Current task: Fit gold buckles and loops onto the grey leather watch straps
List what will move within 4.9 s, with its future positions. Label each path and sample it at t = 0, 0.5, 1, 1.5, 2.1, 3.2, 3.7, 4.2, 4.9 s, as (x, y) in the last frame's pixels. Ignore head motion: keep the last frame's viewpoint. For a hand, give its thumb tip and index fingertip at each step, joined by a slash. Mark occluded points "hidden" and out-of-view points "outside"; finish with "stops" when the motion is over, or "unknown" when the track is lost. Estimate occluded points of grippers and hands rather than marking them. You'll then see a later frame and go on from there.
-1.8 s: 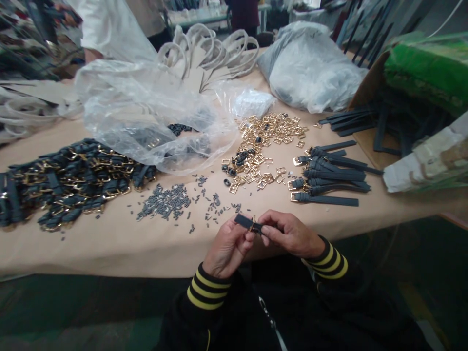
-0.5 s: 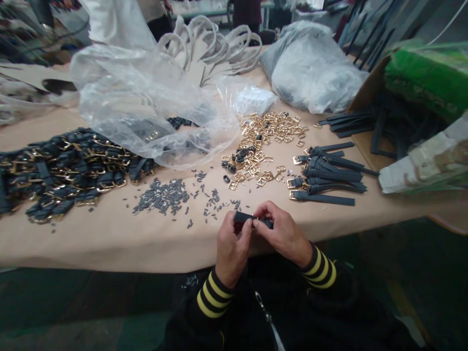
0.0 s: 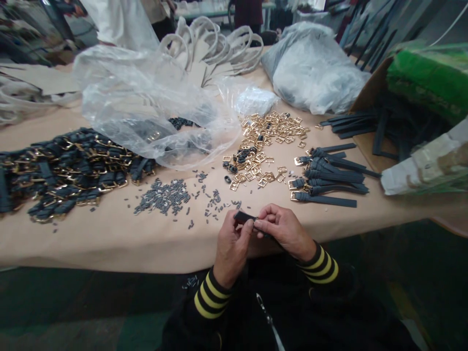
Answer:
grey leather strap with gold buckle: (250, 220) (247, 232) (247, 235) (248, 223) (234, 211) hidden hidden (247, 212) (247, 213)
left hand: (254, 222)/(252, 220) (248, 232)/(248, 227) (244, 231)/(241, 232) (239, 223)/(236, 225) (223, 212)/(222, 219) unknown
right hand: (254, 224)/(260, 221) (253, 232)/(255, 230) (248, 233)/(250, 235) (244, 231)/(249, 233) (222, 178)/(224, 179) unknown

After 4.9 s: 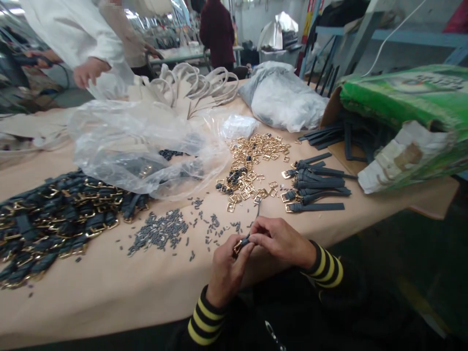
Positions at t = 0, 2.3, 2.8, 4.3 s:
grey leather strap with gold buckle: (250, 234) (312, 180) stops
grey leather strap: hidden (335, 132) (263, 243) (252, 245)
left hand: (251, 244)/(250, 245) (251, 223)/(250, 219) (230, 221)/(232, 231) (250, 249)/(251, 242)
right hand: (251, 238)/(252, 240) (331, 144)/(332, 150) (279, 259)/(289, 266) (253, 248)/(251, 249)

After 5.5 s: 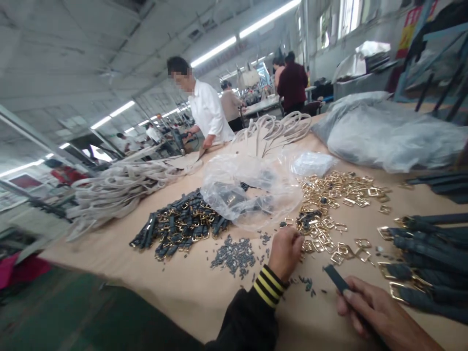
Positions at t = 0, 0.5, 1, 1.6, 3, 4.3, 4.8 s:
grey leather strap: (347, 292) (351, 309) (362, 328) (342, 297) (368, 295) (352, 311) (346, 311)
gold buckle: hidden hidden hidden hidden (343, 304) (354, 315) (352, 325)
left hand: (304, 240)/(305, 245) (338, 295)/(334, 300) (355, 313)/(348, 315) (324, 280)/(327, 293) (342, 297)/(344, 300) (360, 315)/(348, 308) (347, 314)/(352, 318)

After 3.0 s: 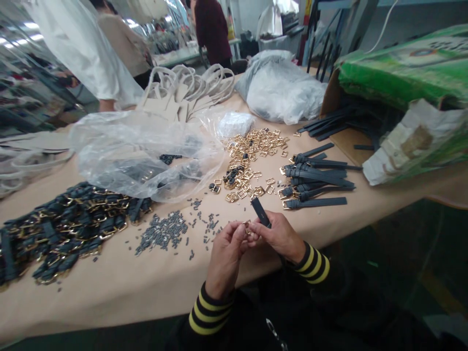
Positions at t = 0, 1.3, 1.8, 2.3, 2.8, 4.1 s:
grey leather strap: (263, 216) (252, 232) (249, 234) (250, 234) (251, 236) (261, 246)
gold buckle: (247, 230) (253, 234) (253, 240) (254, 240) (256, 239) (245, 243)
left hand: (245, 226)/(249, 227) (255, 232)/(250, 231) (249, 235)/(253, 236) (253, 237)/(254, 239) (253, 235)/(251, 234) (250, 246)/(246, 249)
right hand: (248, 224)/(253, 229) (256, 238)/(255, 230) (257, 239)/(255, 240) (258, 239)/(258, 240) (259, 242)/(257, 237) (259, 260)/(261, 250)

